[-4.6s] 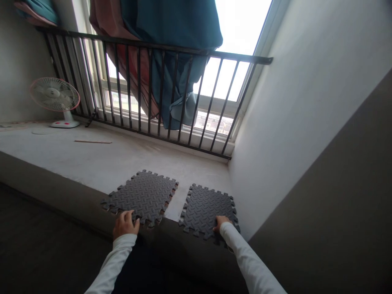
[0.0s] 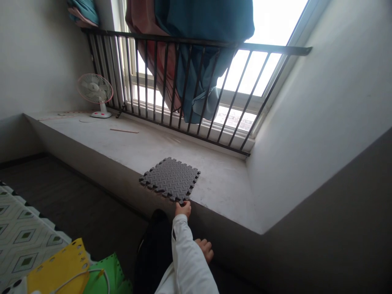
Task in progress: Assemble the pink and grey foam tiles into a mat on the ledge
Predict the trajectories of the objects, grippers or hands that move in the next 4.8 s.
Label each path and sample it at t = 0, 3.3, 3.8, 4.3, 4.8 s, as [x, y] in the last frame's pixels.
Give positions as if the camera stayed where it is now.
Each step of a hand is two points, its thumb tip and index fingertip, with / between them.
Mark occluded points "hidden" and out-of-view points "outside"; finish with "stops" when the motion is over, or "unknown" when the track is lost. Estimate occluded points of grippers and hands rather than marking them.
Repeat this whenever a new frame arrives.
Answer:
grey foam tile: [170, 178] [177, 176] [223, 202] stops
right hand: [177, 203]/[182, 202] [199, 189]/[202, 190] [249, 228]/[253, 229] [226, 233]/[229, 219] [229, 224]/[232, 218]

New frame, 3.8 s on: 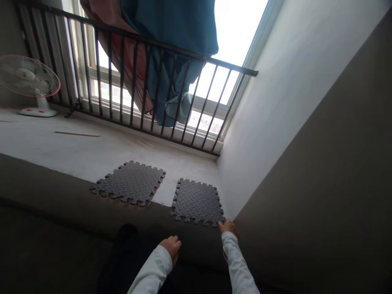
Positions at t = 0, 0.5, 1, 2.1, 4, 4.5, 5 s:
grey foam tile: [197, 202] [203, 204] [205, 200] [204, 194] [207, 193] [209, 191] [209, 191]
grey foam tile: [130, 182] [130, 182] [130, 182] [130, 182] [143, 185] [165, 197] [169, 195]
left hand: [174, 253]/[179, 248] [170, 250]/[176, 249] [169, 248]/[176, 249] [170, 247]/[176, 248] [159, 205]/[157, 203] [184, 225]/[187, 222] [189, 219]/[191, 217]
right hand: [220, 221]/[223, 222] [201, 231]/[203, 217] [203, 222]/[206, 215] [205, 218]/[208, 211] [211, 218]/[210, 210] [211, 218]/[211, 209] unknown

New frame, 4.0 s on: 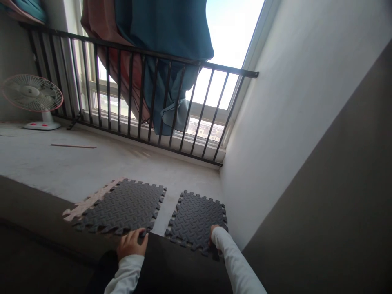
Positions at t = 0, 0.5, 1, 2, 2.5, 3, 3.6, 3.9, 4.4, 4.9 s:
grey foam tile: [124, 207] [150, 221] [154, 220] [164, 219] [151, 206] [147, 205] stops
left hand: [143, 233]/[142, 229] [173, 260]/[177, 255] [178, 253]/[182, 250] [188, 257]/[191, 251] [170, 232]/[173, 229] [167, 229]/[169, 229] [165, 234]/[168, 231] [166, 235]/[170, 228] [170, 226]/[173, 216] [172, 225]/[174, 217]

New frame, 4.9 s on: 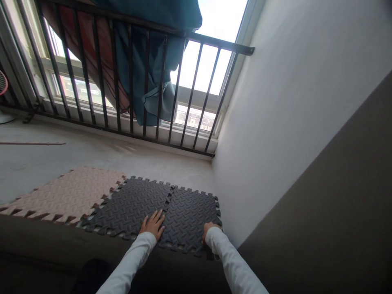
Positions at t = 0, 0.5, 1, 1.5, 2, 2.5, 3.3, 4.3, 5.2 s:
pink foam tile: [70, 194] [70, 194] [70, 194] [70, 194] [70, 194] [70, 194] [74, 194] [189, 196] [192, 185]
left hand: [161, 226]/[164, 217] [168, 221]/[165, 209] [168, 207]/[169, 200] [167, 211]/[170, 200] [171, 206]/[172, 200] [171, 206]/[174, 199] [81, 222]/[74, 221] [178, 230]/[176, 213] [148, 237]/[146, 216]

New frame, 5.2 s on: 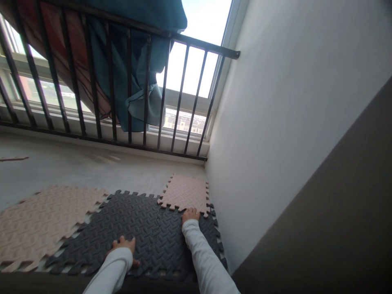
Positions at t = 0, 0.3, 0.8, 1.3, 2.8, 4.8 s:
pink foam tile: [186, 194] [188, 189] [188, 186] stops
pink foam tile: [46, 224] [46, 224] [46, 224] [46, 224] [46, 224] [37, 223]
left hand: [136, 266]/[133, 238] [136, 266]/[133, 239] [136, 268]/[134, 239] [136, 268]/[134, 239] [136, 267]/[134, 238] [33, 266]/[30, 269]
right hand: [184, 215]/[187, 211] [193, 204]/[191, 204] [194, 199]/[192, 199] [186, 202]/[193, 198] [188, 202]/[199, 199] [189, 217]/[191, 207]

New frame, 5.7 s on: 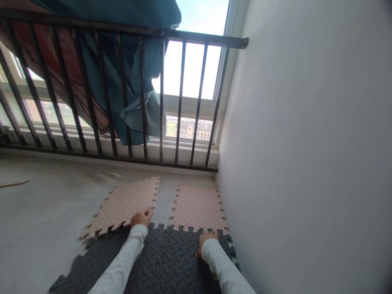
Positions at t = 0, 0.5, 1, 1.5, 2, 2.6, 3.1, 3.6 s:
pink foam tile: [124, 206] [147, 201] stops
left hand: [150, 211]/[149, 207] [168, 217]/[168, 214] [169, 221]/[169, 220] [169, 221]/[169, 221] [169, 221]/[170, 221] [169, 222]/[170, 223] [169, 225]/[172, 218] [158, 226]/[154, 216]

